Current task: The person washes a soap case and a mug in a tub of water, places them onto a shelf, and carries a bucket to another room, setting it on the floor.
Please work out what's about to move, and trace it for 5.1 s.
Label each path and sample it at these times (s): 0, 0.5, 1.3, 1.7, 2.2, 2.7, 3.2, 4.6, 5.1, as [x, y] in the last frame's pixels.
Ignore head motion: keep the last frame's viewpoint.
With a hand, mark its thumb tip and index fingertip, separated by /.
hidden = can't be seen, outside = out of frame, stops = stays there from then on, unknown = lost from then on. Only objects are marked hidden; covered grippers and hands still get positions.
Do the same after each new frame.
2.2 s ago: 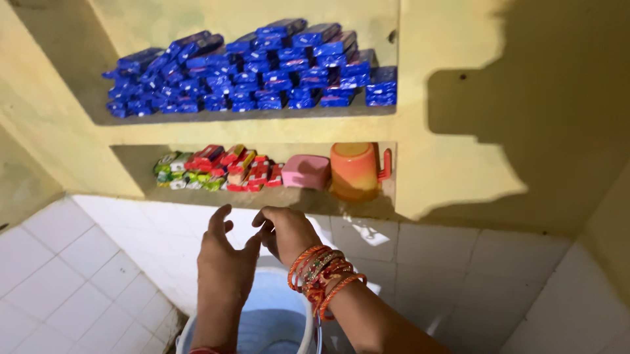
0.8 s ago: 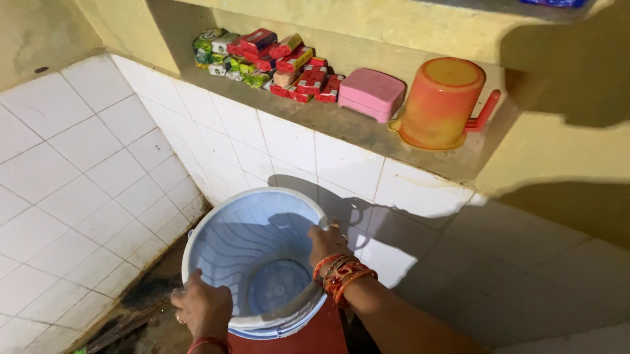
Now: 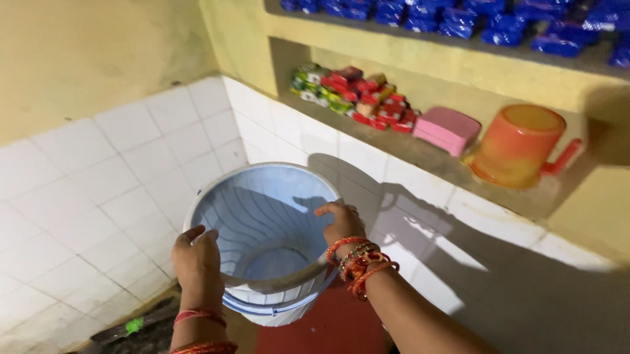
left hand: [213, 230]/[202, 226] [3, 240]/[0, 233] unknown
right hand: [337, 229]/[319, 215] [221, 200]/[197, 183] outside unknown

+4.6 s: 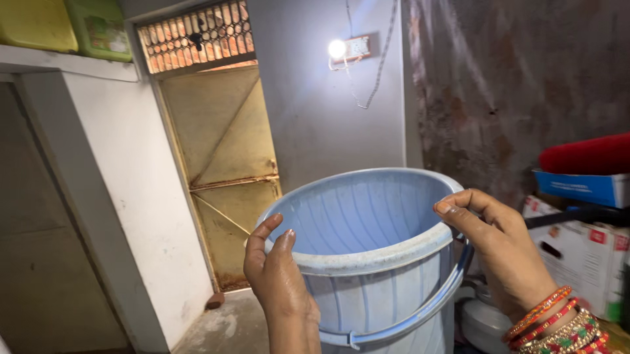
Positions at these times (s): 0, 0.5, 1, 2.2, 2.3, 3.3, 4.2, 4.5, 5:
light blue striped plastic bucket: [366, 267] [304, 210] [267, 195] [216, 178] [217, 175] [239, 177] [273, 228] [275, 228] [275, 236]
left hand: [290, 235]/[281, 216] [254, 202]/[247, 194] [224, 206]/[213, 192] [191, 193]/[186, 186] [192, 190]/[187, 183] [216, 189]/[216, 188] [252, 234]/[253, 239] [251, 235]/[253, 241] [252, 244]/[253, 248]
right hand: [447, 210]/[438, 211] [358, 172]/[352, 176] [310, 164]/[311, 170] [252, 161]/[253, 163] [251, 161]/[252, 162] [264, 172]/[265, 169] [295, 229]/[296, 226] [297, 232]/[298, 230] [297, 239]/[298, 238]

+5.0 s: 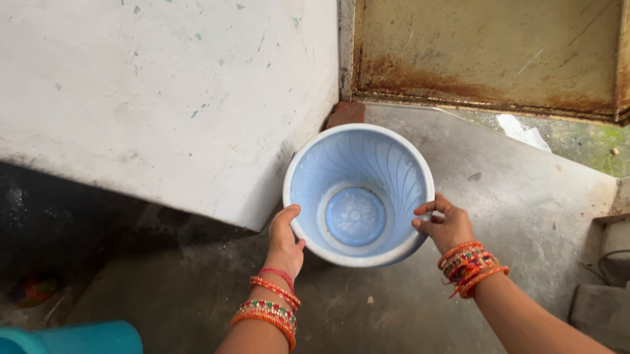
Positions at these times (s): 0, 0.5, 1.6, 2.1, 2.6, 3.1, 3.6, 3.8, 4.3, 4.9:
light blue striped plastic bucket: [358, 197] [371, 270] hidden hidden hidden hidden hidden hidden hidden hidden
left hand: [295, 208]/[296, 203] [332, 190]/[306, 168] unknown
right hand: [415, 222]/[419, 218] [404, 186]/[418, 161] unknown

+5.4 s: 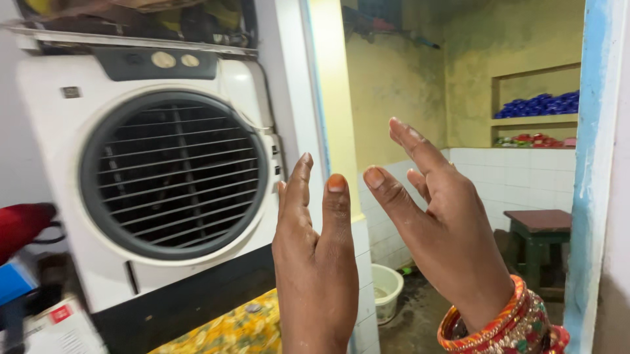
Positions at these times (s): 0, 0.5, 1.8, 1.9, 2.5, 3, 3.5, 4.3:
left hand: [340, 177]/[307, 163] [396, 153]/[374, 141] [486, 104]/[475, 99] [494, 99]/[485, 92] [518, 78]/[519, 72] [521, 93]/[522, 88] [540, 106]/[536, 99] [561, 115]/[556, 110]
right hand: [372, 175]/[395, 125] [413, 149]/[431, 118] [500, 92]/[518, 71] [510, 87]/[529, 67] [534, 72]/[558, 52] [542, 79]/[560, 65] [562, 90]/[569, 82] [576, 98]/[579, 93]

